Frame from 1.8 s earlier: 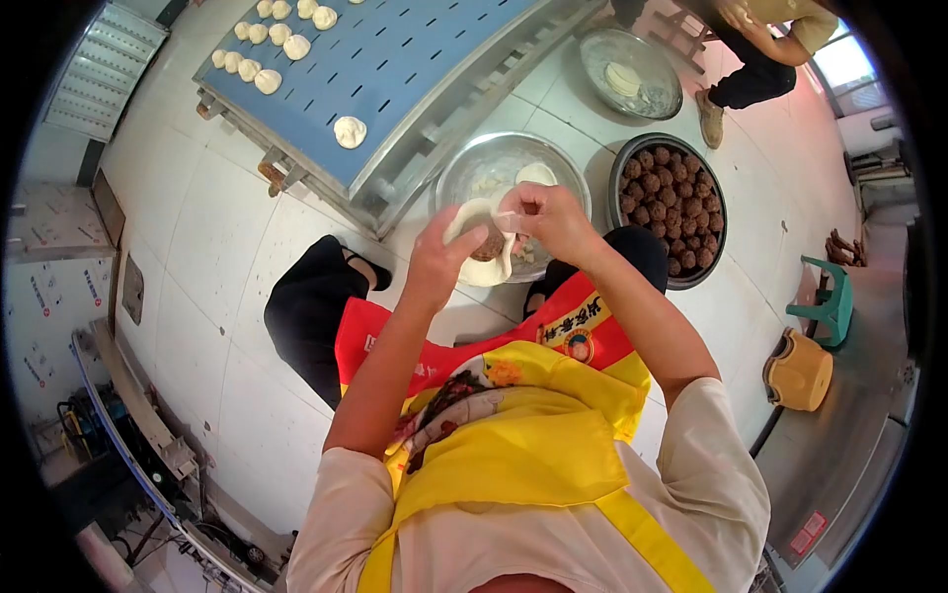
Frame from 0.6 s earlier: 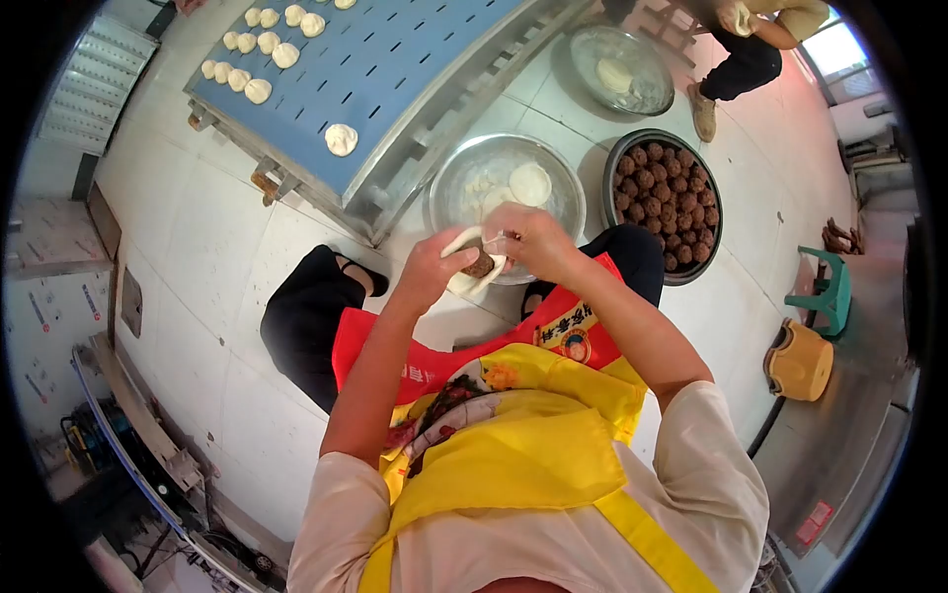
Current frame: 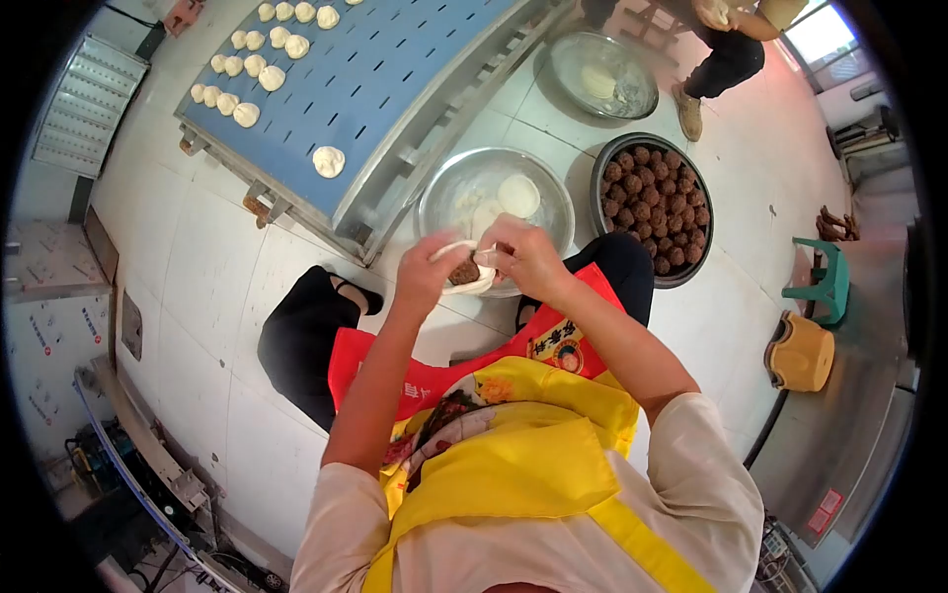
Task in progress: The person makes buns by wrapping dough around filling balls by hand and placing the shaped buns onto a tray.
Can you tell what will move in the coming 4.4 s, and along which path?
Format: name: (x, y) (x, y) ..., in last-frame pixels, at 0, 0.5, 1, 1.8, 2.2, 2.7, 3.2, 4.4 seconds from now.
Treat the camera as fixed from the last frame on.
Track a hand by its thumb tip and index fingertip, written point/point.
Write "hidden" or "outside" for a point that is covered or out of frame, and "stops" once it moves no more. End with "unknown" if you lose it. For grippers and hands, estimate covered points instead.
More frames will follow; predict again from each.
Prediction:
white filled dough bun: (465, 268) (464, 274) (460, 273) (456, 263) (479, 257) (524, 241) (527, 273) (517, 260)
left hand: (460, 249)/(457, 232) (459, 259)/(462, 243) (458, 255)/(459, 241) (418, 240)/(447, 230) (452, 208)/(484, 221) (496, 214)/(516, 208) (510, 220)/(540, 241) (479, 216)/(523, 223)
right hand: (481, 261)/(486, 253) (479, 266)/(481, 259) (466, 265)/(466, 258) (463, 249)/(465, 243) (487, 256)/(487, 243) (538, 235)/(538, 231) (533, 267)/(531, 249) (509, 261)/(506, 229)

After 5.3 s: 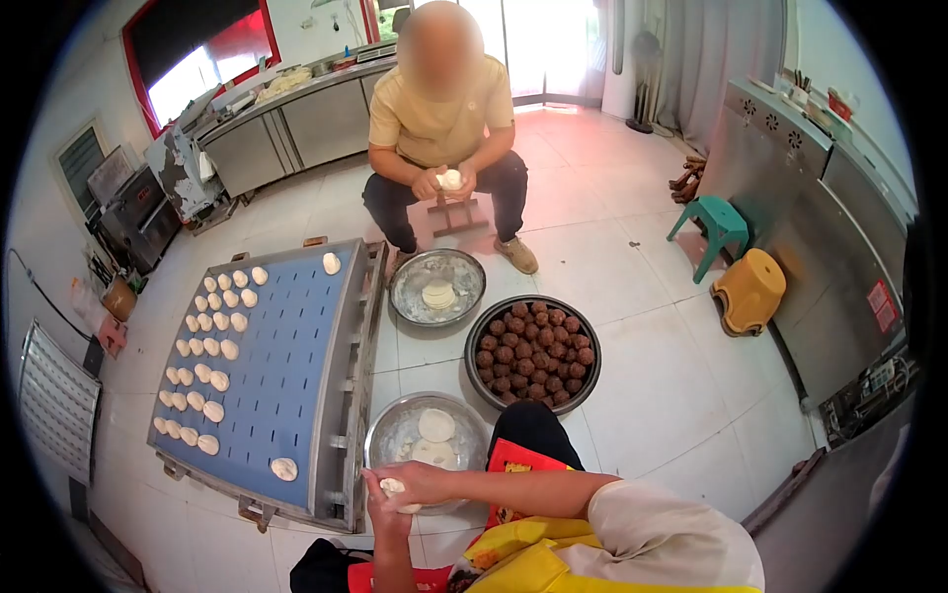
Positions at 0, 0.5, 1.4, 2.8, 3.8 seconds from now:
left hand: (359, 475)/(391, 465) (340, 463)/(386, 459) (357, 466)/(387, 454) (352, 480)/(377, 468) (347, 493)/(374, 479)
right hand: (379, 500)/(375, 481) (719, 315)/(627, 202) (375, 493)/(365, 472) (370, 500)/(365, 484) (359, 512)/(345, 495)

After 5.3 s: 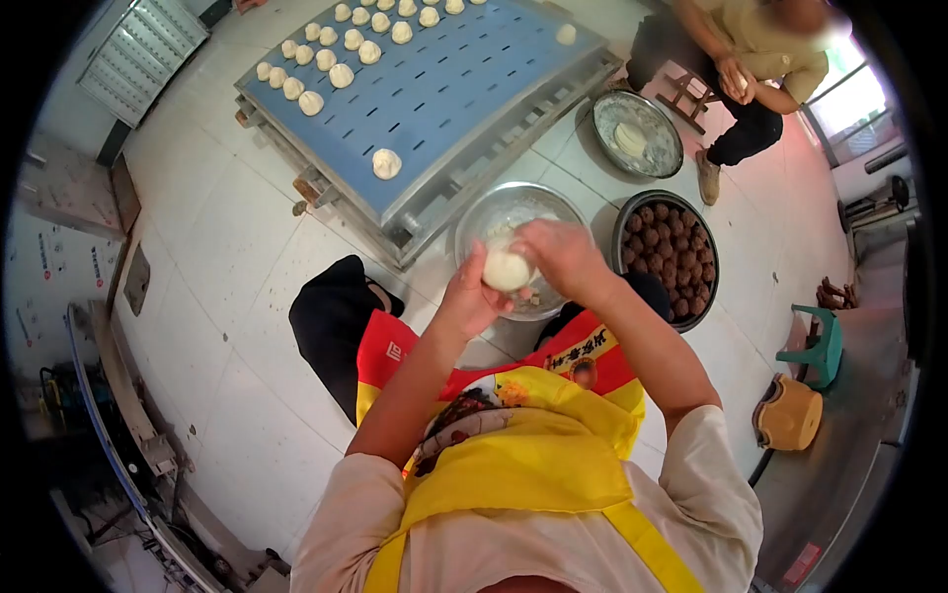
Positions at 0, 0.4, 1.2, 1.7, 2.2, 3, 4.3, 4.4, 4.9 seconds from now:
white filled dough bun: (507, 268) (505, 264) (490, 232) (502, 257) (519, 248) (506, 252) (494, 254) stops
left hand: (476, 245)/(513, 242) (464, 242)/(510, 235) (504, 250)/(481, 205) (458, 230)/(511, 230) (473, 216)/(524, 225) (463, 221)/(519, 241) (456, 222)/(505, 230) stops
right hand: (517, 252)/(526, 245) (522, 255)/(525, 244) (537, 188)/(538, 200) (500, 276)/(496, 213) (491, 275)/(512, 220) (488, 273)/(497, 227) (471, 276)/(489, 227) (468, 273)/(486, 229) (469, 270)/(487, 217)

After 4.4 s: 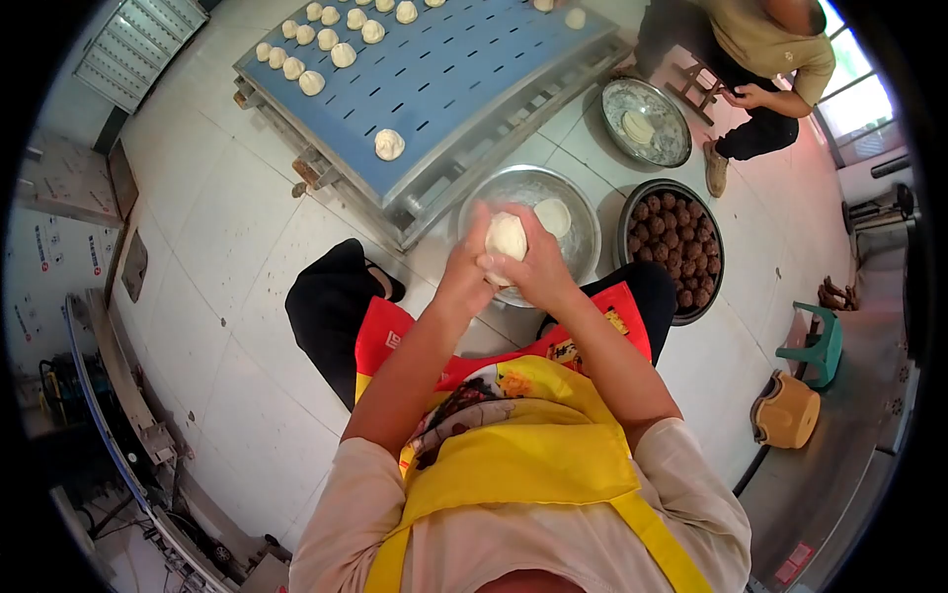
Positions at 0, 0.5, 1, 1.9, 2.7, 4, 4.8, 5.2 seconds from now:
white filled dough bun: (505, 242) (501, 242) (499, 245) (469, 258) (417, 111) stops
left hand: (466, 206)/(515, 216) (467, 208)/(517, 220) (463, 213)/(511, 218) (439, 206)/(487, 221) (286, 177)/(314, 174) (385, 219)/(378, 196) stops
right hand: (477, 262)/(496, 215) (478, 259)/(498, 203) (477, 268)/(491, 211) (482, 285)/(469, 239) (428, 116)/(417, 105) (426, 120)/(415, 112) (408, 99)/(410, 70) (434, 121)/(402, 110)

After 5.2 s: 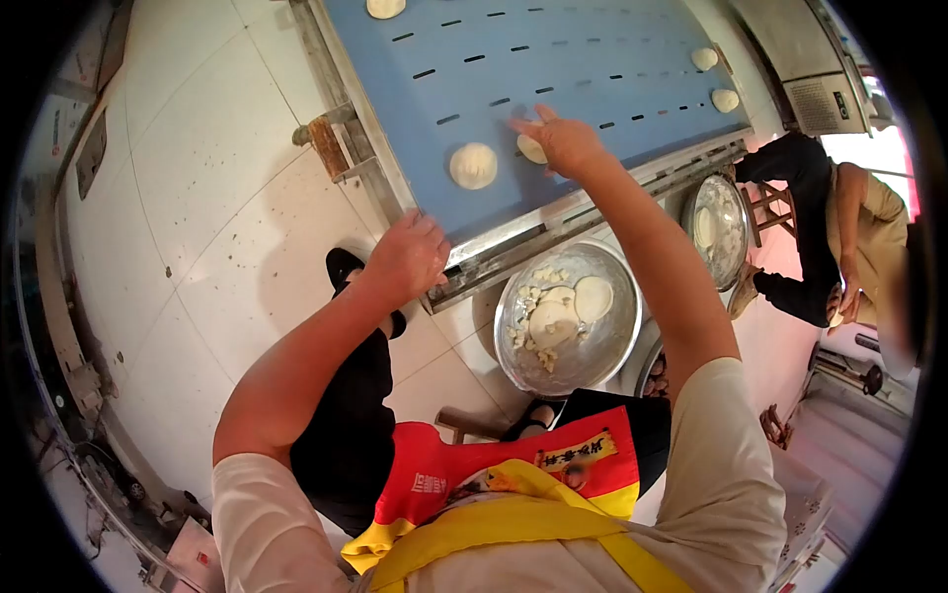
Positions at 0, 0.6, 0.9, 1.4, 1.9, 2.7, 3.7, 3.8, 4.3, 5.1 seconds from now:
round flat dough wrapper: (592, 298) (592, 298) (592, 298) (592, 298) (598, 294) (595, 309) (646, 425) (675, 445) (626, 356) (623, 358)
left hand: (438, 284)/(435, 249) (440, 280)/(438, 248) (440, 280)/(437, 246) (646, 344)/(645, 301) (576, 377)/(580, 352) (577, 391)/(584, 364) (662, 434)/(663, 393) (696, 482)/(712, 418) (630, 349)/(633, 329) (628, 341)/(627, 335)
right hand: (552, 164)/(514, 122) (547, 161)/(525, 132) (554, 167)/(530, 119) (626, 307)/(635, 297) (579, 311)/(589, 293) (608, 309)/(605, 302) (668, 436)/(667, 418) (695, 439)/(687, 418) (702, 384)/(695, 387) (671, 420)/(685, 419)

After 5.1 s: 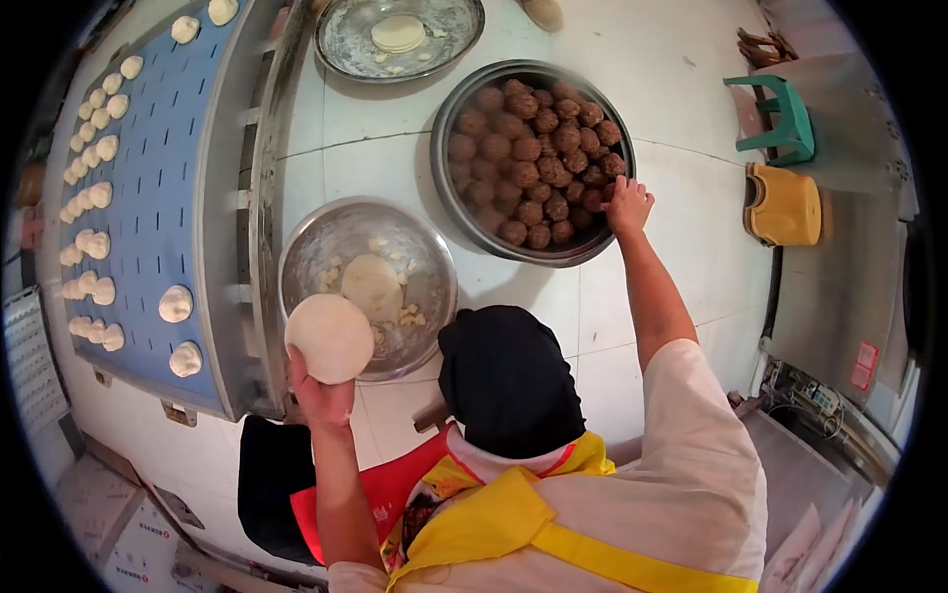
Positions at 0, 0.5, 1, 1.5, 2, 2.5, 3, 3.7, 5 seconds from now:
round flat dough wrapper: (329, 338) (336, 364) (286, 485) (296, 520) (323, 513) (317, 510) (314, 503) (307, 497) (307, 488)
brown filling ball: (612, 193) (369, 354) (285, 486) (289, 530) (315, 505) (311, 506) (311, 499) (304, 493) (306, 489)
left hand: (288, 346)/(310, 319) (279, 375)/(311, 332) (247, 483)/(260, 451) (289, 543)/(268, 503) (313, 522)/(295, 484) (301, 517)/(289, 481) (301, 506)/(290, 467) (303, 502)/(286, 470) (293, 488)/(285, 458)
right hand: (607, 202)/(619, 184) (384, 389)/(362, 334) (311, 505)/(269, 484) (273, 472)/(283, 468) (298, 484)/(308, 476) (300, 491)/(299, 484) (305, 491)/(303, 486) stops

